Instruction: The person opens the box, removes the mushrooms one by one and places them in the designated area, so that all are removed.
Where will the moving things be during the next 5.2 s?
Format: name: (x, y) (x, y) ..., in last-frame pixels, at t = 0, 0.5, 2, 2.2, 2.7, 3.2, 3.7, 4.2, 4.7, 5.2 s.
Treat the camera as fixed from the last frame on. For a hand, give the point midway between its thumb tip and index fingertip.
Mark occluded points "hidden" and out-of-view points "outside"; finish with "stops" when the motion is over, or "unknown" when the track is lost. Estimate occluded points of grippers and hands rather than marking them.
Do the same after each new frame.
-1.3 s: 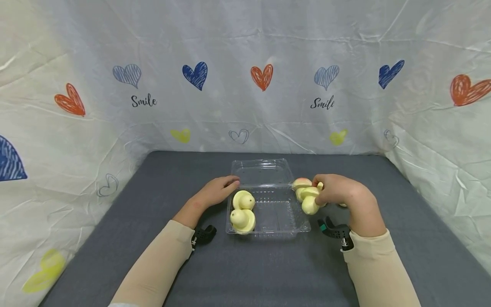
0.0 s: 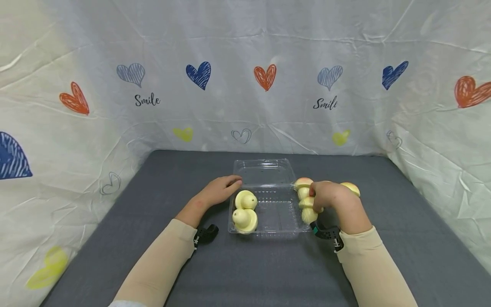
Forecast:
right hand: (315, 205) (312, 200) (259, 214) (256, 217) (256, 224) (252, 224) (255, 218) (249, 220) (252, 221) (256, 218)

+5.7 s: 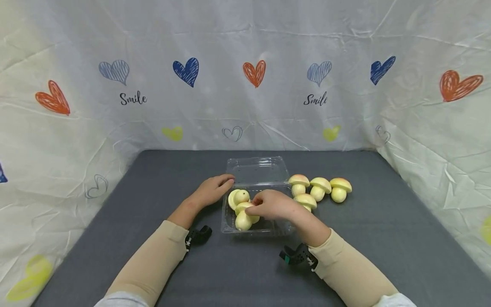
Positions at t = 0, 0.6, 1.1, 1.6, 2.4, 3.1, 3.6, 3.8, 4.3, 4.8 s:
pale yellow toy mushroom: (245, 217) (239, 219) (239, 220) (238, 219) (246, 217) (262, 211) (267, 208) (270, 207) (280, 203) (288, 200)
right hand: (251, 214) (250, 221) (247, 219) (249, 222) (252, 216) (266, 208) (271, 204) (274, 202) (285, 199) (293, 197)

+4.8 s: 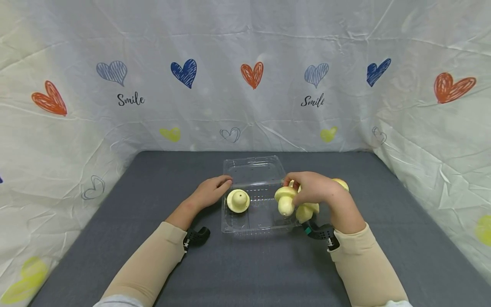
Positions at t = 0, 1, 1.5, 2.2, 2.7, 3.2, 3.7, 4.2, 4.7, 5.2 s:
pale yellow toy mushroom: (286, 200) (312, 193) (327, 198) (323, 205) stops
right hand: (290, 197) (318, 189) (332, 193) (328, 202) (326, 201) (311, 186) (285, 183) (259, 192) (241, 198) (237, 201)

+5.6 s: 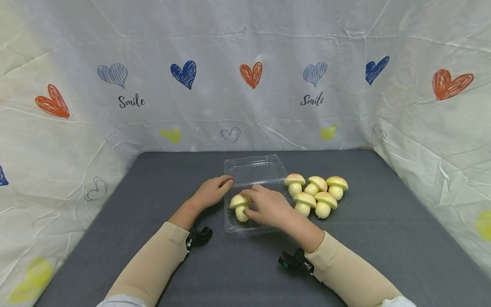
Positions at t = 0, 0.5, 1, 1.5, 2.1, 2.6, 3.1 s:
pale yellow toy mushroom: (241, 207) (239, 214) (242, 213) (255, 202) (284, 186) (308, 184) (335, 186)
right hand: (240, 205) (240, 207) (243, 208) (256, 195) (285, 180) (308, 178) (336, 182)

